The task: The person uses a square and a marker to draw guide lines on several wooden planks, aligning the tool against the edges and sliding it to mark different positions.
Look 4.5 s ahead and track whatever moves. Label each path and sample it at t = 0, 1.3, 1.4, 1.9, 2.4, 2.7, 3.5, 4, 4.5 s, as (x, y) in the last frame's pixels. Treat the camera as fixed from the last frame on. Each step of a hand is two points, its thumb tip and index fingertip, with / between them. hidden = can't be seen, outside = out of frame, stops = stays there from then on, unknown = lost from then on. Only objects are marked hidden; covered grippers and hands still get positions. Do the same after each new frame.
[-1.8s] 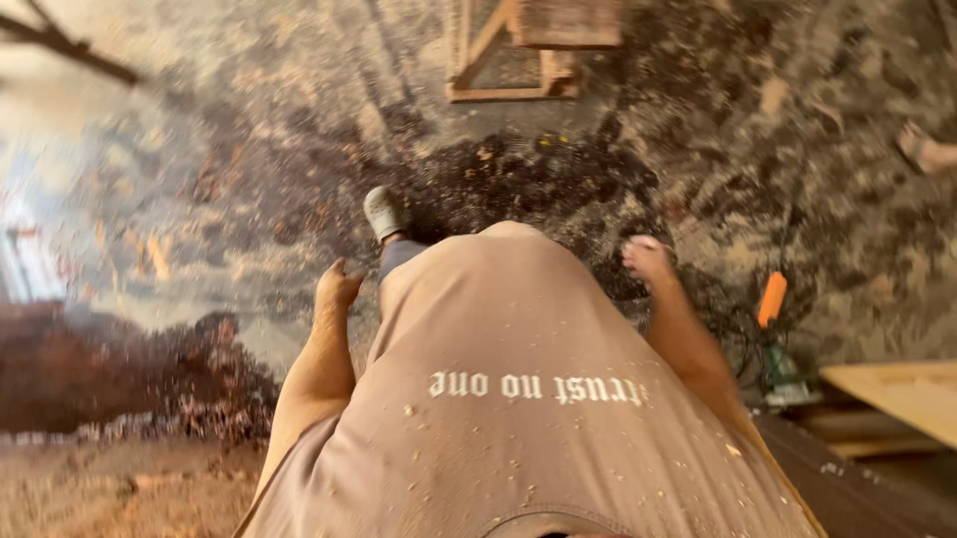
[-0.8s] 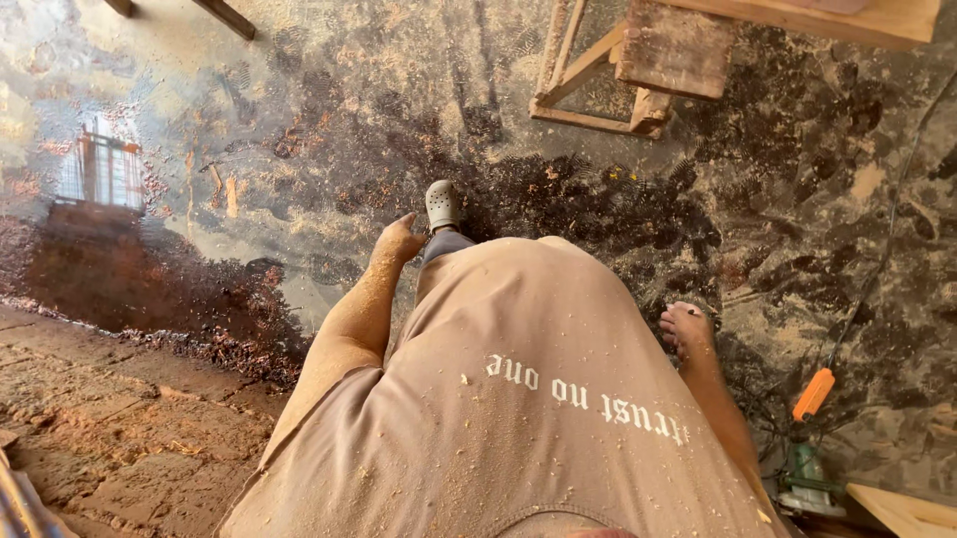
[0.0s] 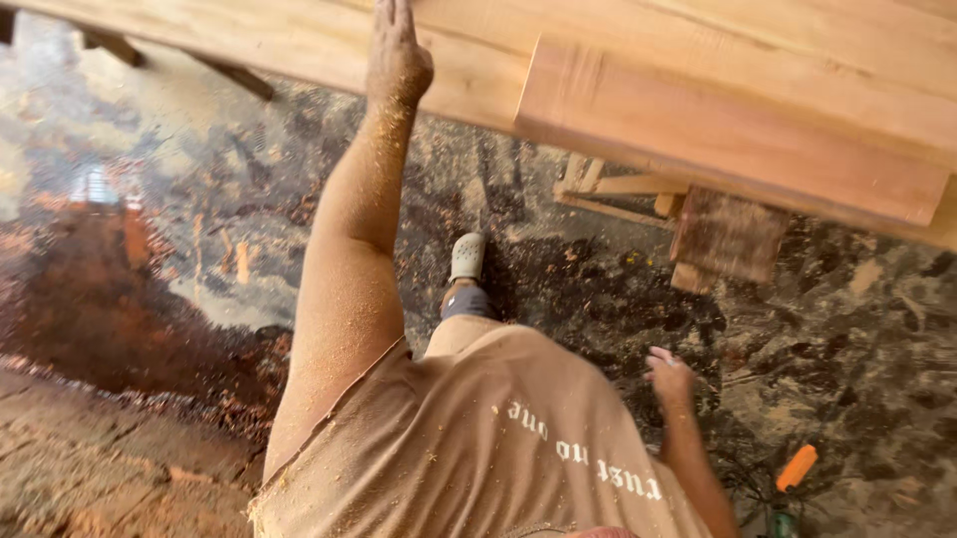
metal try square with red label: hidden (599, 192) (605, 190) (624, 178) (621, 177) (622, 176) (627, 171) (625, 169) (555, 164)
white marker pen with black cap: (670, 359) (686, 232) (693, 235) (705, 221) (703, 223) (706, 221) (714, 216) (713, 215) hidden
left hand: (408, 47)/outside (492, 166)/(476, 142) (507, 159)/(486, 134) (516, 157)/(505, 132) (518, 156)/(509, 132) (520, 155)/(510, 131) (521, 157)/(512, 134) (519, 154)/(509, 130) (442, 126)/(412, 106)
right hand: (647, 353)/(646, 345) (651, 233)/(643, 226) (661, 235)/(654, 227) (675, 221)/(668, 214) (673, 220)/(670, 220) (675, 218)/(670, 219) (684, 212)/(679, 206) (683, 210)/(679, 205) (616, 220)/(610, 208)

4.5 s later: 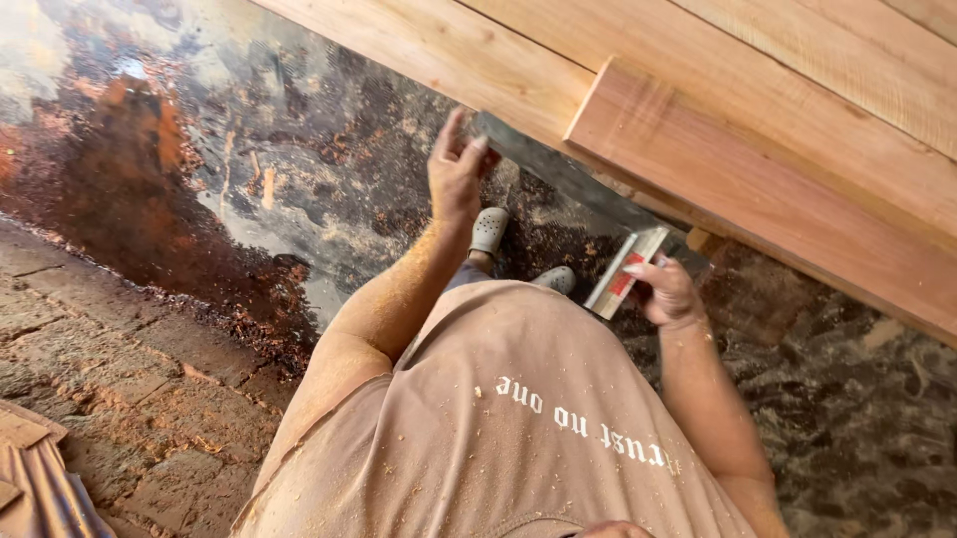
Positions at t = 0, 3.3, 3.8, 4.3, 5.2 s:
metal try square with red label: (591, 194) (546, 19) stops
white marker pen with black cap: hidden hidden (720, 440) (739, 407) (846, 324)
short reddish wooden plank: (778, 206) (684, 187) (708, 170) stops
left hand: (483, 142)/(457, 109) (543, 141)/(521, 84) (526, 184)/(522, 146) (603, 263)/(627, 240) (773, 237)/(841, 208)
right hand: (636, 270)/(633, 254) (890, 331)/(901, 320) (723, 423)/(702, 429) (741, 388)/(737, 382) (862, 311)/(871, 303)

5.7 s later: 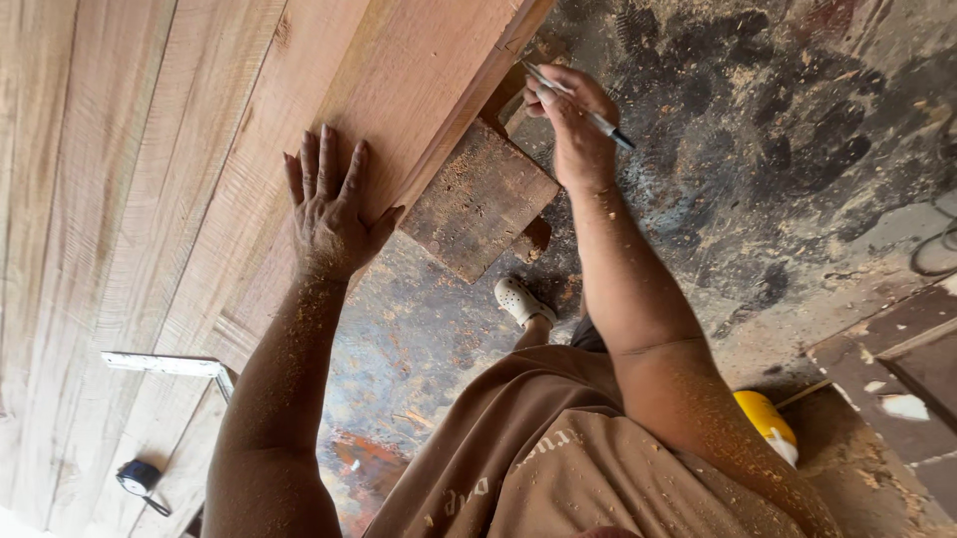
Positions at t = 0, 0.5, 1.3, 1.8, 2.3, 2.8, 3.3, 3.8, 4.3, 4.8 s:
white marker pen with black cap: (577, 106) (589, 48) (587, 44) (609, 131) (432, 349) (333, 372) (335, 361) (331, 362) (384, 393) (326, 166)
left hand: (399, 207)/(360, 142) (401, 215)/(363, 144) (404, 218)/(365, 148) (404, 213)/(364, 142) (245, 320)/(246, 319) (307, 370)/(261, 370) (302, 376)/(272, 370) (302, 377)/(271, 370) (304, 372)/(264, 366) (452, 423)/(430, 409)
right hand: (543, 91)/(541, 74) (538, 32)/(543, 45) (527, 40)/(529, 42) (575, 117)/(567, 104) (406, 345)/(401, 350) (313, 362)/(306, 367) (316, 353)/(313, 352) (314, 355)/(310, 352) (363, 373)/(353, 365) (307, 175)/(299, 155)

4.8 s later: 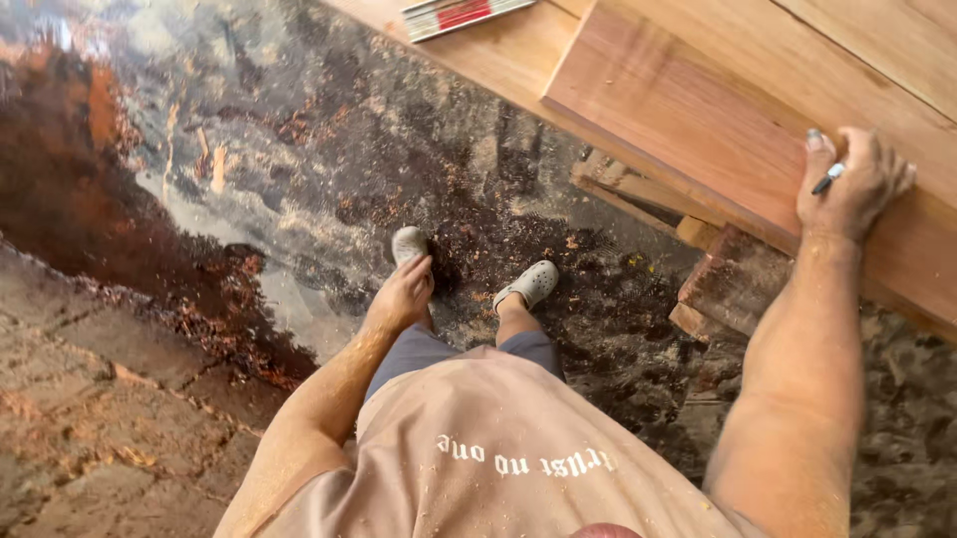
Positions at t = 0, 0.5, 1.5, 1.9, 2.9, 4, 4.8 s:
white marker pen with black cap: (827, 176) (758, 136) (631, 261) hidden hidden hidden outside
left hand: (423, 288)/(425, 257) (382, 301)/(374, 276) (273, 289)/(275, 265) (347, 342)/(346, 340) (254, 414)/(235, 393) outside (164, 454)/(146, 425)
right hand: (811, 151)/(832, 143) (743, 117)/(755, 118) (599, 214)/(614, 203) (472, 283)/(485, 268) (616, 208)/(606, 182) (372, 314)/(390, 315) outside

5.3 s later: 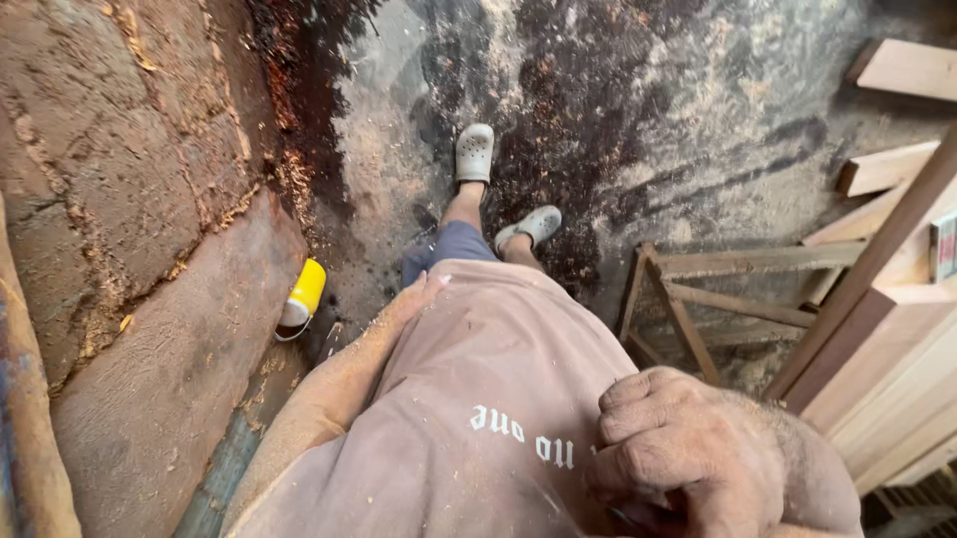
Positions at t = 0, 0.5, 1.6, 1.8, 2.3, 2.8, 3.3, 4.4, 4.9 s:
white marker pen with black cap: (737, 495) (739, 526) hidden hidden hidden hidden (635, 421) (727, 450) (762, 509)
left hand: (451, 280)/(420, 272) (435, 286)/(422, 268) (546, 349)/(564, 330) outside outside (770, 488)/(744, 449) (587, 288)/(588, 275) outside (897, 401)/(907, 385)
right hand: (638, 509)/(610, 496) (688, 467)/(670, 435) (588, 364)/(594, 361) (605, 365)/(591, 369) (573, 392)/(559, 395) (546, 395)/(526, 389) (628, 421)/(613, 409) (733, 441)/(725, 430) (770, 497)/(763, 485)

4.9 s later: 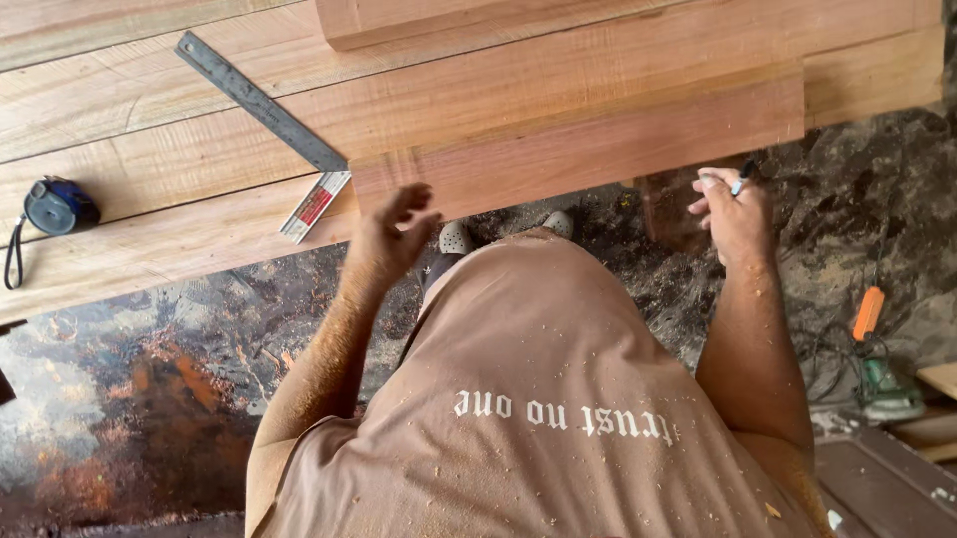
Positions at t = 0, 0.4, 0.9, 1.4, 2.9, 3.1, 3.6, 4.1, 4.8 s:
white marker pen with black cap: (740, 181) (677, 129) (556, 56) (677, 17) (714, 132) (684, 172) (849, 139) (854, 100) (842, 122)
short pale plank with dark streak: (478, 12) (478, 12) outside outside (574, 108) (583, 141) (590, 161) (648, 140) (630, 144)
left hand: (436, 221)/(426, 193) (325, 42)/(271, 37) outside outside unknown
right hand: (709, 179)/(701, 172) (663, 107)/(642, 111) (550, 25)/(542, 26) outside/(636, 5) (681, 131)/(709, 92) (664, 158)/(679, 130) (832, 124)/(836, 141) (831, 103)/(833, 130) (814, 141)/(813, 136)

